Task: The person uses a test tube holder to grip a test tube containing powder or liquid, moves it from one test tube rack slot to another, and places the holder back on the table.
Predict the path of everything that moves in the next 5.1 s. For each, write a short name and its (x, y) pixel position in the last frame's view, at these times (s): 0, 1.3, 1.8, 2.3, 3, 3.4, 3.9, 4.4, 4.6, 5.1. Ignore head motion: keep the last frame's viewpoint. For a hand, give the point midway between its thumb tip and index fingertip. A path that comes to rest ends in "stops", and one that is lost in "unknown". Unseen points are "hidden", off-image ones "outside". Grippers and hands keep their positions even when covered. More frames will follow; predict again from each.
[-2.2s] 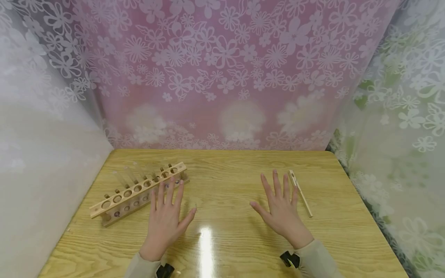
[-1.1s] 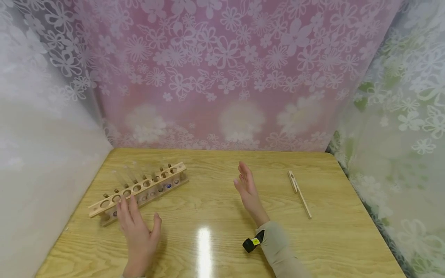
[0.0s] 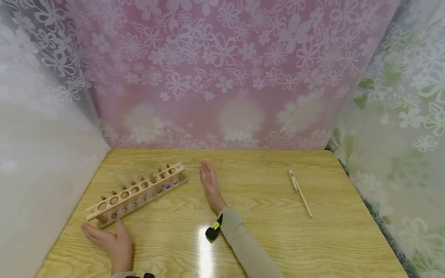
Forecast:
wooden test tube rack: (138, 195) (138, 194) (143, 192) (153, 189) (171, 184) (182, 181) (198, 176) (206, 174) (210, 172) (219, 171)
left hand: (105, 221) (111, 209) (117, 206) (128, 204) (146, 197) (156, 191) (171, 184) (180, 181) (183, 180) (190, 181)
right hand: (208, 167) (188, 175) (193, 174) (202, 174) (218, 174) (229, 173) (244, 172) (252, 172) (256, 172) (265, 172)

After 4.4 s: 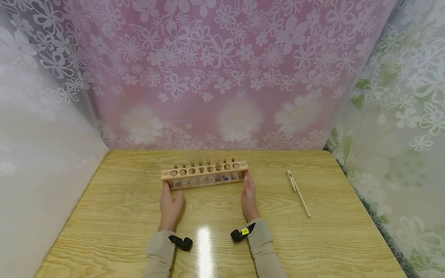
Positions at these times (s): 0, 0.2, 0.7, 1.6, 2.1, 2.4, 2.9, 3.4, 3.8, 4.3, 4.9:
wooden test tube rack: (204, 175) (208, 173) (218, 172) stops
left hand: (179, 182) (182, 181) (189, 181) (192, 180) (187, 178) (191, 178) (193, 176) stops
right hand: (251, 172) (254, 172) (264, 172) (267, 173) (268, 172) (270, 173) (275, 176) (289, 176) (305, 183) (302, 186) (301, 182)

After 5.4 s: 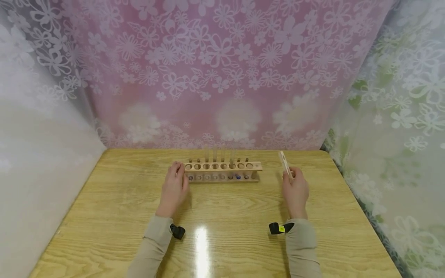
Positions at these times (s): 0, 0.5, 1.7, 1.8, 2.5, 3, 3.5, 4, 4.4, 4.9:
wooden test tube holder clamp: (288, 169) (284, 160) (265, 151) (263, 151) (252, 151) (247, 154) (245, 154) stops
right hand: (291, 169) (286, 160) (268, 153) (266, 153) (258, 155) (253, 157) stops

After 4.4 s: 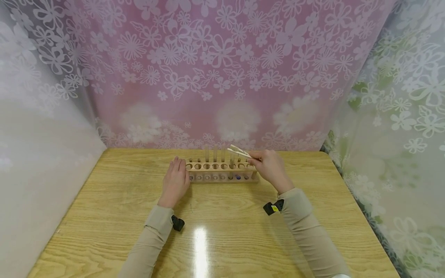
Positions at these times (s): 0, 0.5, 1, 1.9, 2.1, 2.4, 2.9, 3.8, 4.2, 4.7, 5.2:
wooden test tube holder clamp: (246, 155) (246, 156) (245, 158) (245, 164) (244, 164) (244, 165) (245, 164) (246, 159) (249, 157) (254, 154) (258, 156)
glass test tube with dark powder: (232, 163) (232, 163) (232, 163) (232, 163) (232, 164) (232, 163) (232, 164) (234, 159) (236, 156) (240, 153) (244, 155)
right hand: (251, 157) (250, 159) (250, 160) (251, 166) (250, 167) (249, 167) (250, 167) (251, 162) (254, 159) (259, 156) (263, 157)

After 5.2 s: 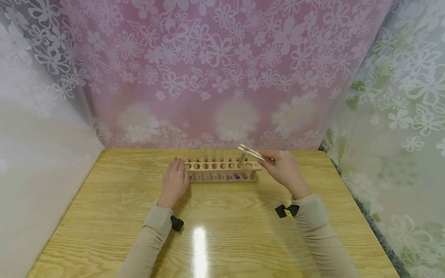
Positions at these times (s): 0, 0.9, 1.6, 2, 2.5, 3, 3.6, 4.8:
wooden test tube holder clamp: (257, 155) (254, 162) (252, 165) (252, 166) (251, 166) (251, 166) (254, 162) (264, 154)
glass test tube with dark powder: (243, 154) (241, 161) stops
right hand: (262, 157) (258, 165) (258, 168) (258, 169) (257, 169) (258, 168) (259, 164) (267, 156)

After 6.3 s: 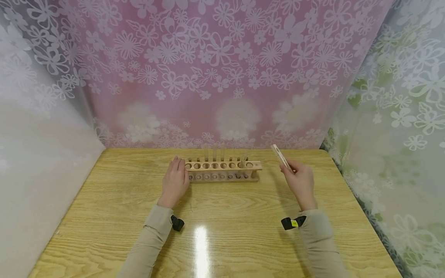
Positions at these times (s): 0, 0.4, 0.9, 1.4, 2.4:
wooden test tube holder clamp: (284, 161) (287, 171) (290, 183) (289, 187) (289, 187)
right hand: (286, 162) (287, 171) (292, 183) stops

